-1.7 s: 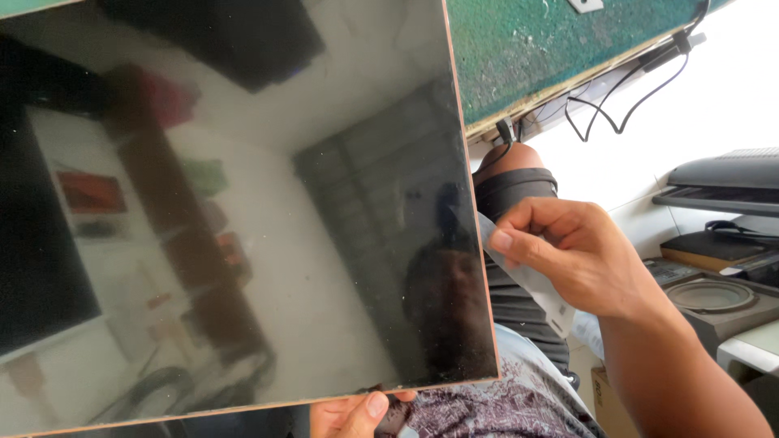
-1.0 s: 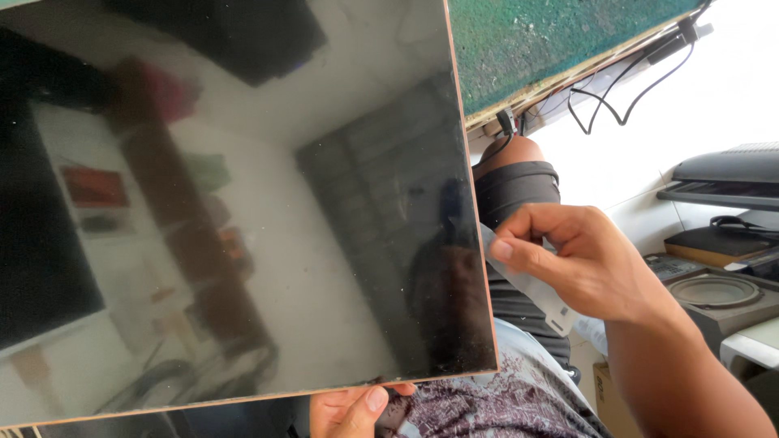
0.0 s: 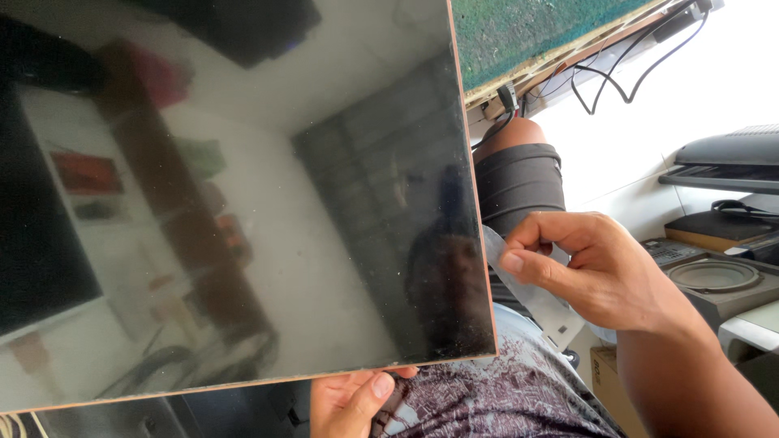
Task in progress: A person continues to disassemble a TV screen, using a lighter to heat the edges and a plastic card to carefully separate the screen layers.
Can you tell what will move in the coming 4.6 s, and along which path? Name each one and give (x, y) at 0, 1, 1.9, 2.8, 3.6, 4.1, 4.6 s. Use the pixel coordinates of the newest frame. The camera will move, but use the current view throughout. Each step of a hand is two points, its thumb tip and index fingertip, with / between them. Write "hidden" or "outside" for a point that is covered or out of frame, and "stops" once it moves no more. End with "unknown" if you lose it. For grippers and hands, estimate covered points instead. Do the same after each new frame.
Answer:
thin translucent plastic card: (536, 297) (538, 303) (540, 313) (538, 303) (547, 328) (546, 332) (546, 335)
left hand: (387, 388)/(402, 372) (395, 390)/(413, 375) (399, 385)/(418, 367) stops
right hand: (505, 264)/(514, 282) (504, 269)/(506, 286) (505, 277)/(514, 295) (504, 265)/(512, 284) (508, 290)/(518, 306) (509, 299)/(517, 313) (509, 301)/(518, 317)

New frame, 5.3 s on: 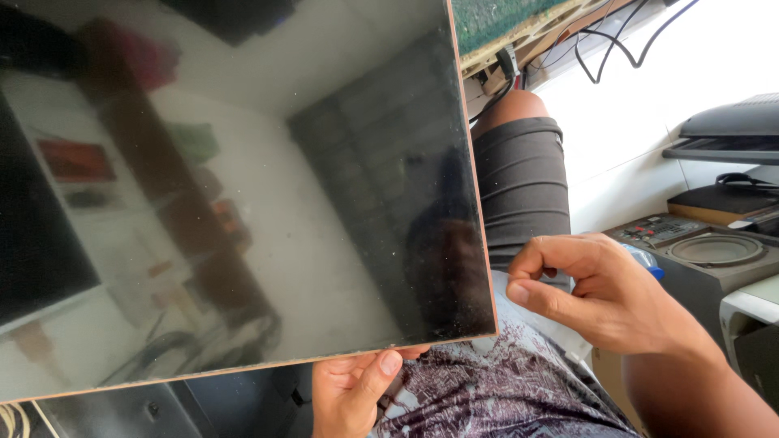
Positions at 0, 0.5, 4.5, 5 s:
thin translucent plastic card: (548, 324) (532, 286) (538, 116) (534, 145)
right hand: (513, 293)/(523, 307) (505, 259)/(518, 279) (509, 72)/(518, 46) (491, 105)/(497, 80)

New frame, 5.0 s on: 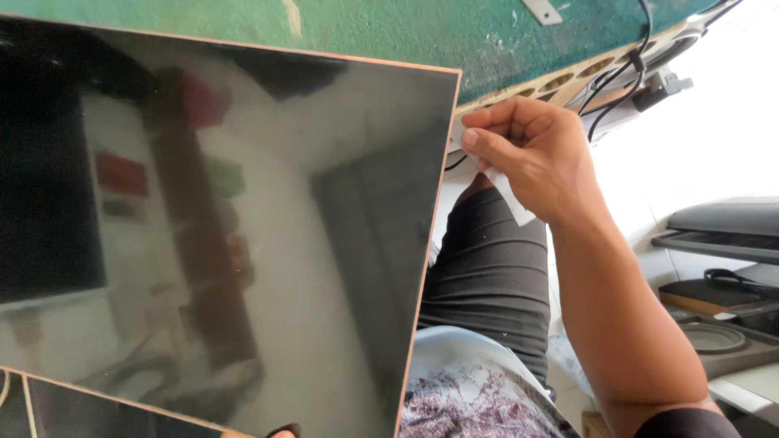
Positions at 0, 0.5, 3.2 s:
thin translucent plastic card: (497, 180) (508, 185) (509, 207)
right hand: (464, 146)/(472, 131) (474, 153)/(474, 145) (519, 214)/(517, 204)

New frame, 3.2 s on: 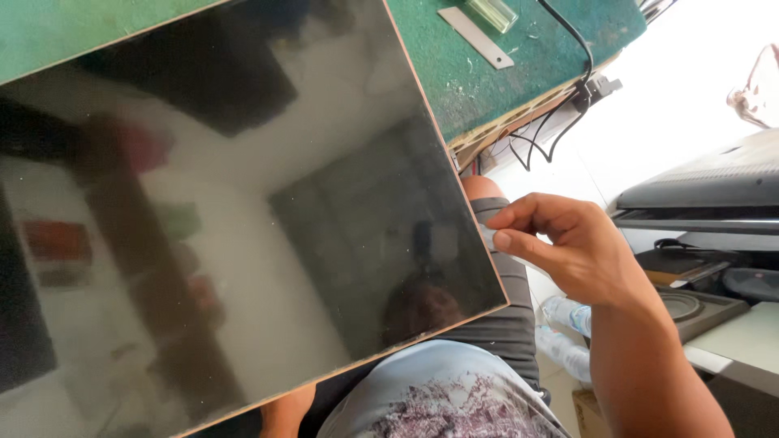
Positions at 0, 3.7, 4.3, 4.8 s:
thin translucent plastic card: (492, 241) (568, 218) stops
clear green lighter with black top: (492, 12) (531, 297) (510, 265) (515, 266)
right hand: (503, 248)/(499, 237) (543, 288)/(518, 321) (513, 258)/(490, 285) (517, 255)/(496, 291)

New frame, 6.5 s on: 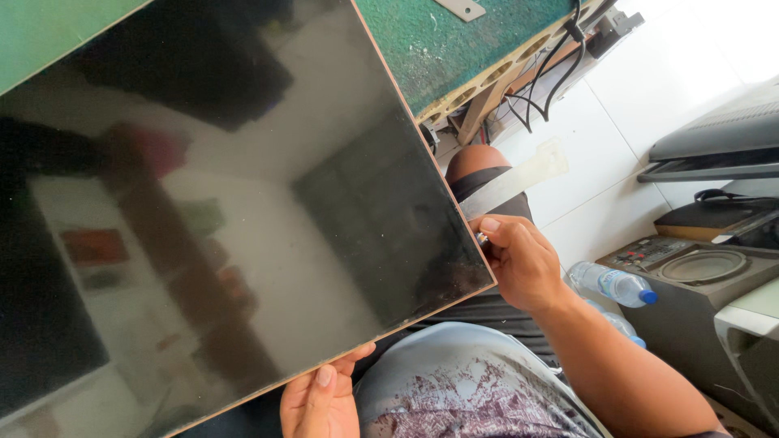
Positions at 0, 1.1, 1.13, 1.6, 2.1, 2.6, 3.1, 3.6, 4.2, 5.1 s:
glossy black TV screen panel: (213, 207) (222, 208) (223, 208) (226, 209) (230, 211) (230, 213) (227, 215) (224, 216) (172, 240) (201, 212)
thin translucent plastic card: (512, 181) (512, 181) (512, 181) (512, 181) (512, 181) (512, 181) (512, 181) (512, 181) (512, 181) (506, 252)
clear green lighter with black top: (487, 243) (500, 259) (500, 259) (504, 269) (507, 277) (507, 279) (506, 279) (508, 276) outside outside
left hand: (330, 379)/(338, 355) (331, 378)/(333, 352) (331, 378)/(332, 353) (332, 380)/(336, 351) (331, 379)/(339, 353) (330, 379)/(343, 353) (330, 379)/(342, 353) (331, 380)/(343, 354) (356, 354)/(376, 324) (385, 366)/(409, 337)
right hand: (489, 231)/(473, 265) (502, 248)/(492, 278) (503, 249)/(493, 278) (508, 255)/(496, 289) (511, 264)/(489, 295) (510, 266)/(487, 296) (509, 267)/(486, 296) (531, 263)/(496, 293) (480, 19)/(480, 2) (484, 228)/(500, 252)

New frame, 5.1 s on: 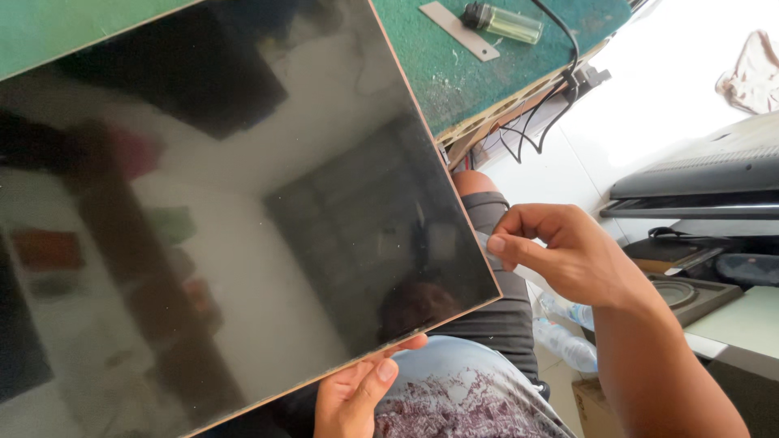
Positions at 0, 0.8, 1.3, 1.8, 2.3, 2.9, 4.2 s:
glossy black TV screen panel: (217, 213) (234, 214) (236, 214) (238, 213) (239, 216) (245, 216) (231, 216)
thin translucent plastic card: (517, 265) (523, 282) (518, 267) (514, 264) (519, 276) (525, 290) (536, 307)
left hand: (394, 374)/(414, 347) (389, 364)/(416, 348) (390, 365)/(417, 352) (387, 366)/(417, 355) (387, 365)/(416, 353) (388, 363)/(419, 352) (383, 421)/(371, 400)
right hand: (491, 244)/(504, 267) (494, 254)/(502, 277) (487, 238)/(498, 264) (478, 236)/(491, 256) (486, 248)/(498, 270) (495, 260)/(508, 282) (493, 266)/(504, 286)

